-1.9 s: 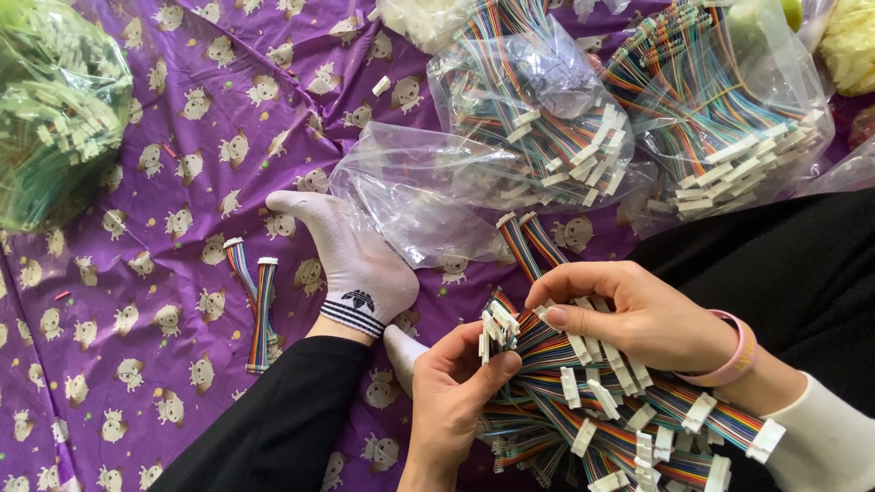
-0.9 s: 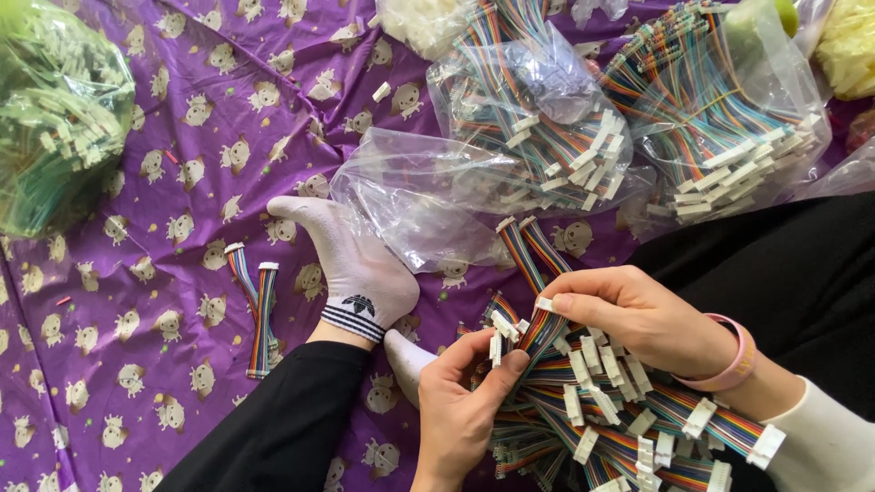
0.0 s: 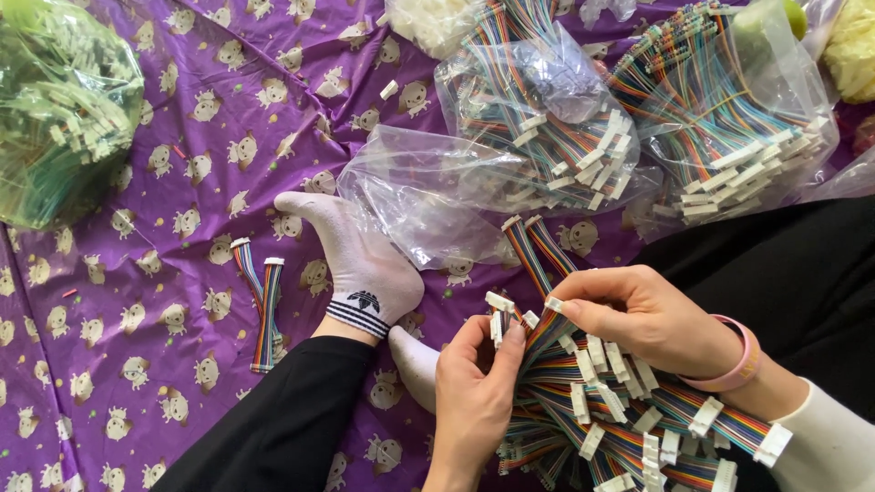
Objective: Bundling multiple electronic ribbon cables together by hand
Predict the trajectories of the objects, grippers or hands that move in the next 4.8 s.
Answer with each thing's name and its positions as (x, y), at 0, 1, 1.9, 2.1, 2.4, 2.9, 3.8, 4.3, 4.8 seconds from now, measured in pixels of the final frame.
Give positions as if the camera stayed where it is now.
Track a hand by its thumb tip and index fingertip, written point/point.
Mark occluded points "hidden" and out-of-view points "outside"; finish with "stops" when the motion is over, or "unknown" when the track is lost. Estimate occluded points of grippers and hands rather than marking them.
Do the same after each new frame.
bundle of rainbow ribbon cables: (606, 405) (605, 403) (607, 405) (608, 405) (608, 404) (610, 404) (609, 403) (609, 403) (539, 374)
left hand: (520, 332)/(527, 338) (514, 331)/(521, 330) (534, 353)/(538, 331) (524, 363)/(529, 331) (524, 369)/(518, 335) (514, 373)/(512, 352) (523, 347)/(520, 337) (523, 347)/(520, 338) (522, 411)/(527, 369)
right hand: (572, 314)/(552, 319) (573, 326)/(574, 335) (554, 321)/(547, 324) (556, 317)/(546, 323) (558, 311)/(544, 320) (562, 306)/(543, 317) (560, 307)/(546, 321) (559, 307)/(545, 321) (601, 342)/(564, 306)

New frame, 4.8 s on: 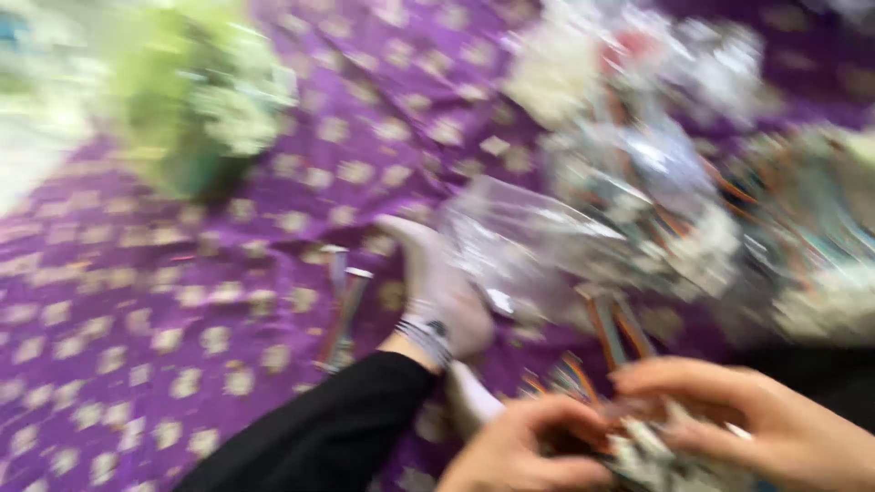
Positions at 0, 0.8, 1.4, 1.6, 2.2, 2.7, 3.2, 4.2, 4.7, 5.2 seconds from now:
bundle of rainbow ribbon cables: (643, 451) outside stops
short rainbow ribbon cable with white connectors: (344, 318) (426, 331) (516, 345) (514, 353) (515, 367) (515, 377) (509, 385) (500, 400) (495, 393) (494, 389)
left hand: (611, 487)/(619, 446) (474, 330)/(489, 306) (621, 405)/(622, 353) (614, 407)/(616, 359) (621, 412)/(613, 367) (614, 426)/(610, 365) (619, 423)/(613, 374) (605, 407)/(611, 380) (600, 391)/(608, 379) (593, 386)/(603, 375)
right hand: (699, 445)/(659, 394) (634, 356)/(595, 331) (638, 379)/(622, 349) (632, 380)/(616, 352) (625, 388)/(609, 362) (626, 388)/(607, 363) (623, 392)/(603, 367) (611, 398)/(593, 373) (608, 398)/(589, 375) (603, 395)/(586, 378)

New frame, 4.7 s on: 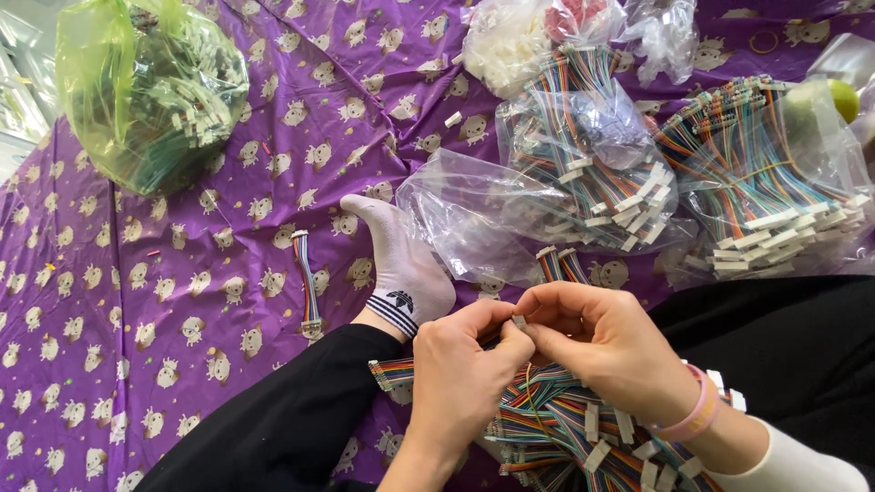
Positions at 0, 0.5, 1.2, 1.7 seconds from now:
short rainbow ribbon cable with white connectors: (448, 355) (447, 351) (458, 353) (470, 351)
left hand: (516, 331)/(525, 320) (511, 328)/(522, 318) (517, 356)/(515, 306) (504, 361)/(505, 311)

